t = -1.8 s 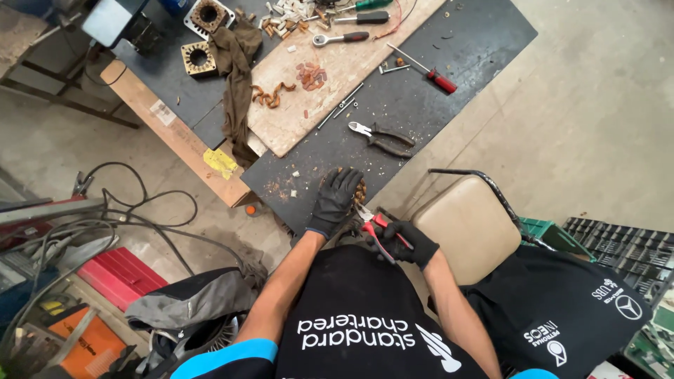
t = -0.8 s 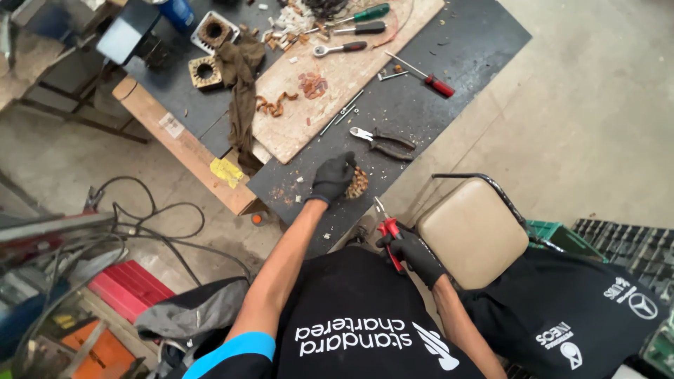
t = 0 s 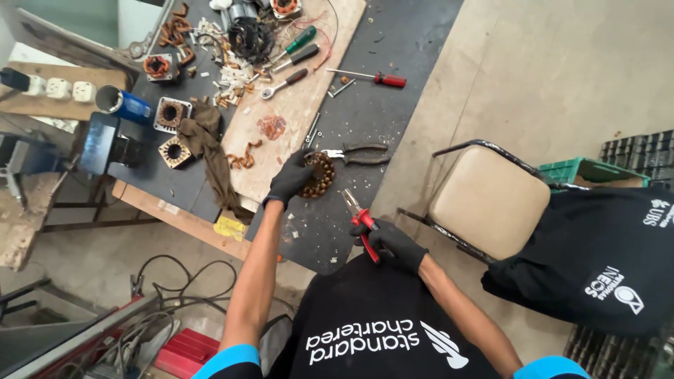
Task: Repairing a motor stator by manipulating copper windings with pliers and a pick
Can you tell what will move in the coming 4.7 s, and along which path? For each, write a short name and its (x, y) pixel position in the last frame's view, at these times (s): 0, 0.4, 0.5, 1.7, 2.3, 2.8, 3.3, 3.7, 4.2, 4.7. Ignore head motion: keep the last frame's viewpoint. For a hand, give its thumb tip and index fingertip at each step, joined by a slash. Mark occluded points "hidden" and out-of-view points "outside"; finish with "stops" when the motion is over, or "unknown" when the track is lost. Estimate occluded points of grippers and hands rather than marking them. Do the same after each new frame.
round copper-wound stator with shaft: (315, 175) (313, 177) (313, 177) (322, 176) (326, 180) (313, 183) (317, 182) (322, 181) (323, 183) (329, 185)
red-handled combination pliers: (364, 221) (350, 205) (349, 201) (352, 198) (354, 207) (361, 225) (342, 208) (347, 207) stops
left hand: (317, 168)/(314, 152) (314, 175)/(316, 158) (318, 172)/(317, 158) (330, 177)/(325, 163) (333, 179)/(327, 167) (311, 185)/(304, 165) (321, 190)/(318, 172) (324, 186)/(323, 173) (324, 189)/(325, 174) (331, 191)/(331, 177)
right hand: (371, 243)/(357, 232) (356, 226)/(341, 216) (354, 224)/(339, 213) (357, 217)/(350, 211) (362, 227)/(355, 223) (367, 246)/(357, 239) (348, 231)/(336, 223) (356, 229)/(344, 220) (365, 219)/(345, 213) (352, 229)/(344, 223)

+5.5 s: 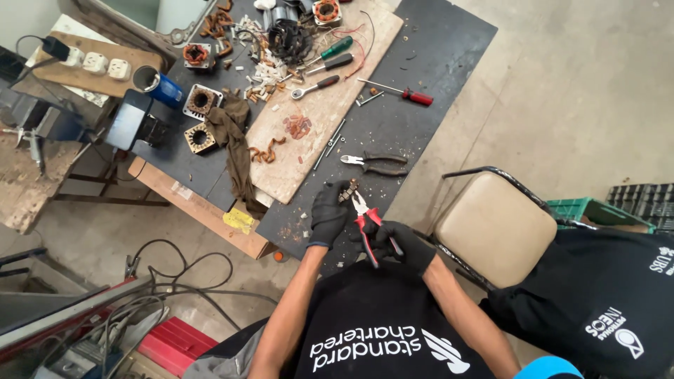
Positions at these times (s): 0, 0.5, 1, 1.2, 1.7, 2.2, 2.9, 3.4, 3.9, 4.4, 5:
round copper-wound stator with shaft: (348, 191) (348, 191) (351, 194) (351, 195) (347, 194) (327, 190) (332, 191) (335, 187) (336, 188) stops
red-handled combination pliers: (370, 221) (373, 218) (379, 218) (378, 219) (373, 223) (376, 234) (355, 213) (354, 210) (353, 211) (357, 216) (357, 217)
left hand: (346, 196)/(348, 184) (346, 198)/(349, 184) (346, 203)/(355, 189) (346, 206)/(353, 189) (348, 203)/(347, 188) (322, 188)/(315, 170) (331, 195)/(327, 178) (338, 194)/(329, 177) (337, 197)/(331, 179) (342, 202)/(337, 183) (340, 205)/(334, 184)
right hand: (375, 242)/(362, 236) (381, 235)/(363, 231) (389, 228)/(379, 233) (393, 231)/(380, 235) (382, 243)/(368, 246) (376, 249)/(371, 249) (363, 233)/(351, 226) (354, 223)/(352, 222) (353, 230)/(347, 225) (356, 239)/(356, 235) (354, 234)/(352, 233)

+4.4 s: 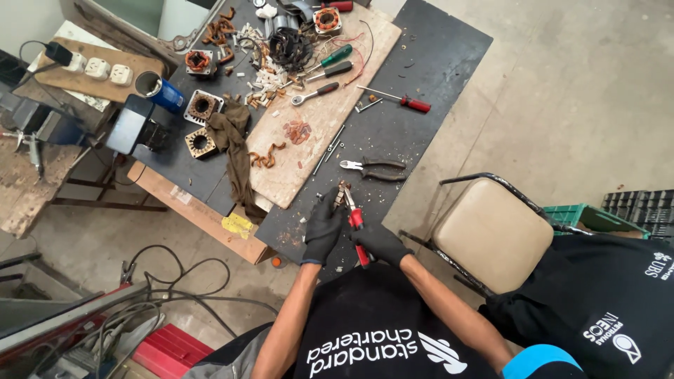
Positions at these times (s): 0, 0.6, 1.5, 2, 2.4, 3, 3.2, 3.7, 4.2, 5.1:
round copper-wound stator with shaft: (341, 195) (339, 195) (335, 197) (323, 204) (328, 198) (356, 218) (352, 217) (334, 198) (330, 190) (338, 205)
red-handled combination pliers: (356, 220) (355, 221) (350, 219) (375, 247) (383, 221) (391, 123) stops
red-handled screwdriver: (397, 98) (397, 98) (397, 98) (397, 98) (397, 98) (397, 98) (397, 98) (398, 99) (395, 154) (381, 180)
left hand: (342, 206)/(336, 188) (340, 209)/(333, 188) (331, 207)/(327, 186) (317, 210)/(308, 191) (324, 205)/(316, 195) (377, 233)/(367, 217) (371, 229)/(358, 213) (329, 205)/(322, 184) (321, 197)/(319, 178) (336, 219)/(325, 209)
right hand: (355, 243)/(355, 239) (353, 238)/(351, 237) (349, 236)/(351, 236) (376, 263)/(371, 256) (380, 234)/(382, 229) (394, 138)/(395, 124) (404, 111)/(405, 104) (404, 103)/(401, 98) (403, 151)/(399, 151) (389, 179)/(382, 178)

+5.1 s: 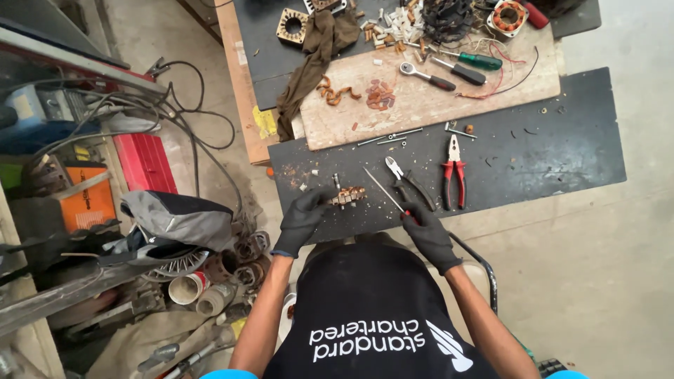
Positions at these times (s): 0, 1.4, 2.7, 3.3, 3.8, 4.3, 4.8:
round copper-wound stator with shaft: (344, 197) (330, 201) (336, 197) (328, 184) stops
red-handled screwdriver: (398, 205) (341, 198) (368, 216) (369, 214) (360, 203) (364, 199) (360, 225)
left hand: (332, 206)/(331, 189) (333, 206)/(326, 197) (340, 205)/(332, 187) (331, 191)/(322, 176) (326, 184)/(318, 168) (326, 185)/(319, 169) (329, 191)/(320, 174)
right hand: (404, 215)/(400, 208) (337, 203)/(337, 192) (364, 229)/(366, 214) (366, 228)/(370, 211) (358, 216)/(356, 199) (360, 210)/(356, 191) (342, 232)/(344, 220)

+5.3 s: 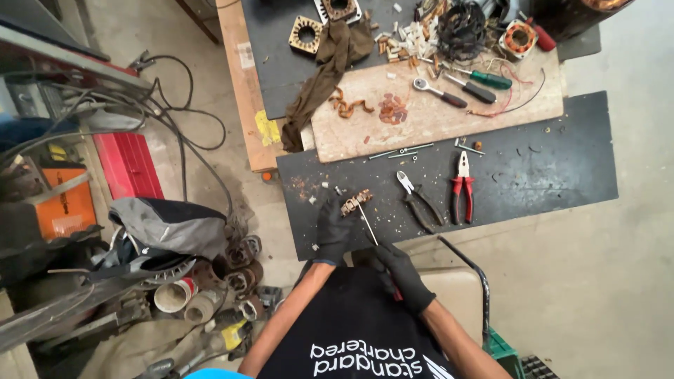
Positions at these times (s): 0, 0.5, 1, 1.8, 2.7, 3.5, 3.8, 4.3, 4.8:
round copper-wound stator with shaft: (355, 202) (352, 201) (354, 207) (356, 206) (353, 199) (362, 209) (365, 204) (369, 210) (371, 216)
red-handled screwdriver: (379, 251) (363, 249) (380, 254) (385, 253) (364, 250) (410, 235) (413, 236) (417, 244) (424, 249)
left hand: (365, 205)/(346, 193) (354, 206)/(340, 197) (362, 214)/(349, 204) (362, 212)/(351, 198) (354, 206)/(340, 193) (373, 212)/(364, 195) (370, 211)/(358, 196) (370, 225)/(369, 196) (383, 229)/(377, 214)
right hand: (374, 247)/(368, 237) (358, 242)/(362, 263) (376, 254)/(375, 244) (380, 253)/(375, 249) (357, 248)/(348, 238) (412, 237)/(400, 234) (412, 238)/(401, 235) (415, 259)/(409, 230) (431, 268)/(420, 243)

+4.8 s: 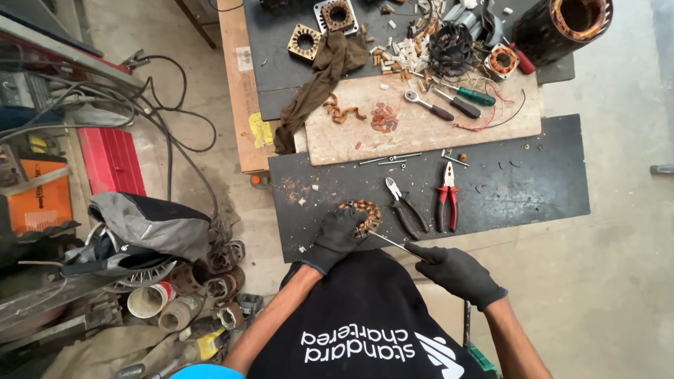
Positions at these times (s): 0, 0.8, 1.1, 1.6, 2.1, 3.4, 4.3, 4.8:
round copper-wound stator with shaft: (360, 219) (359, 218) (359, 218) (359, 217) (360, 217) (352, 201) (358, 210) (360, 213)
red-handled screwdriver: (411, 251) (409, 250) (410, 250) (410, 249) (409, 247) (405, 229) (406, 227) (409, 218)
left hand: (372, 232)/(366, 218) (370, 232)/(362, 219) (371, 231)/(363, 218) (370, 226)/(362, 218) (371, 230)/(363, 218) (357, 211)/(352, 189) (368, 225)/(366, 203) (371, 229)/(372, 207)
right hand: (417, 268)/(408, 245) (418, 270)/(410, 246) (419, 268)/(410, 247) (419, 266)/(411, 246) (418, 264)/(408, 245) (407, 244)/(402, 221) (410, 234)/(403, 221) (401, 225)/(402, 227)

